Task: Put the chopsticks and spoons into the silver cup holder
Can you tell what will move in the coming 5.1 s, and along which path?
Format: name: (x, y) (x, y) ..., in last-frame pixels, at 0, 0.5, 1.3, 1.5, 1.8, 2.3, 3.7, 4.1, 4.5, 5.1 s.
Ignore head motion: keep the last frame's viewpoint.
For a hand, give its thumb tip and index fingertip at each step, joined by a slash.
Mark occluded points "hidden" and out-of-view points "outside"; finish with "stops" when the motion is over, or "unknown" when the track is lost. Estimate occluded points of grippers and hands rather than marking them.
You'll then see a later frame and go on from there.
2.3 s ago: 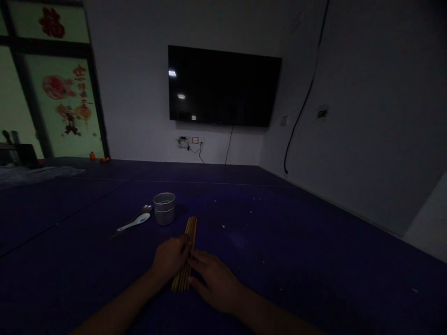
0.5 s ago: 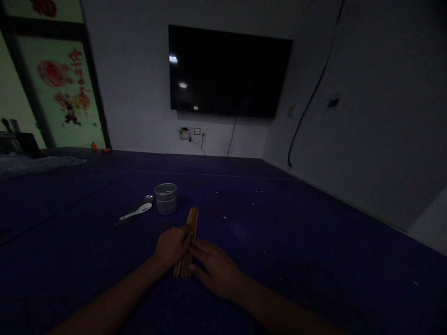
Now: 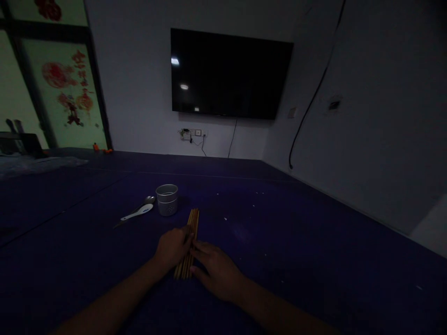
white ceramic soup spoon: (140, 212) (140, 212) (140, 212) (140, 212) (140, 212) (145, 209) (212, 229) (211, 231) (207, 242) (205, 244)
left hand: (193, 235)/(191, 236) (193, 235)/(191, 238) (191, 235)/(191, 239) (191, 235)/(191, 240) (191, 233)/(191, 238) (144, 213)/(141, 213) (201, 244)/(200, 247) (199, 239)/(199, 243) (196, 237)/(190, 229) (196, 238)/(192, 231)
right hand: (191, 272)/(185, 254) (192, 271)/(184, 255) (187, 283)/(184, 251) (188, 284)/(184, 251) (187, 284)/(184, 250) (194, 262)/(197, 272) (202, 245)/(197, 247) (209, 236)/(208, 246) (204, 242)/(207, 254) (204, 248)/(203, 235)

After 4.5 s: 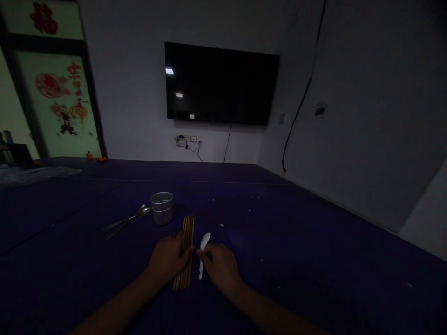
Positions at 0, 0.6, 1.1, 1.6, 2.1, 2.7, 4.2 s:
left hand: (192, 246)/(186, 237) (192, 247)/(188, 239) (191, 246)/(189, 239) (190, 243)/(189, 240) (141, 222)/(140, 220) (126, 228)/(129, 232) (126, 228)/(127, 230)
right hand: (200, 250)/(204, 263) (200, 256)/(199, 243) (198, 262)/(194, 242) (198, 261)/(193, 242) (195, 263)/(188, 252) (195, 262)/(187, 253) (194, 264)/(185, 258)

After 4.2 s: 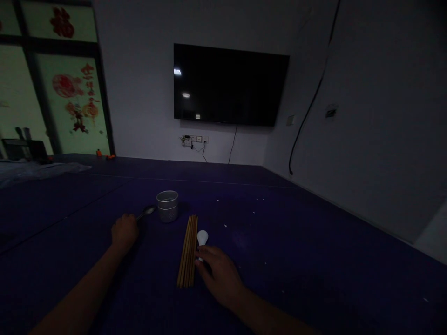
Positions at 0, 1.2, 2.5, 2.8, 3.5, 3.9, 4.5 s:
slim metal spoon: hidden hidden (211, 245) (211, 251) (211, 258) (211, 263) (210, 266)
large metal spoon: (140, 216) (179, 213) (207, 240) (205, 236) (194, 228) (198, 234) (200, 235)
left hand: (132, 223)/(134, 226) (171, 220)/(176, 218) (203, 247)/(208, 250) (202, 245)/(204, 249) (190, 235)/(193, 236) (194, 239)/(196, 240) (195, 241)/(198, 242)
right hand: (197, 262)/(189, 256) (198, 263)/(189, 260) (210, 243)/(204, 252) (219, 239)/(213, 251) (213, 244)/(211, 254) (211, 249)/(211, 259) (211, 253)/(212, 260)

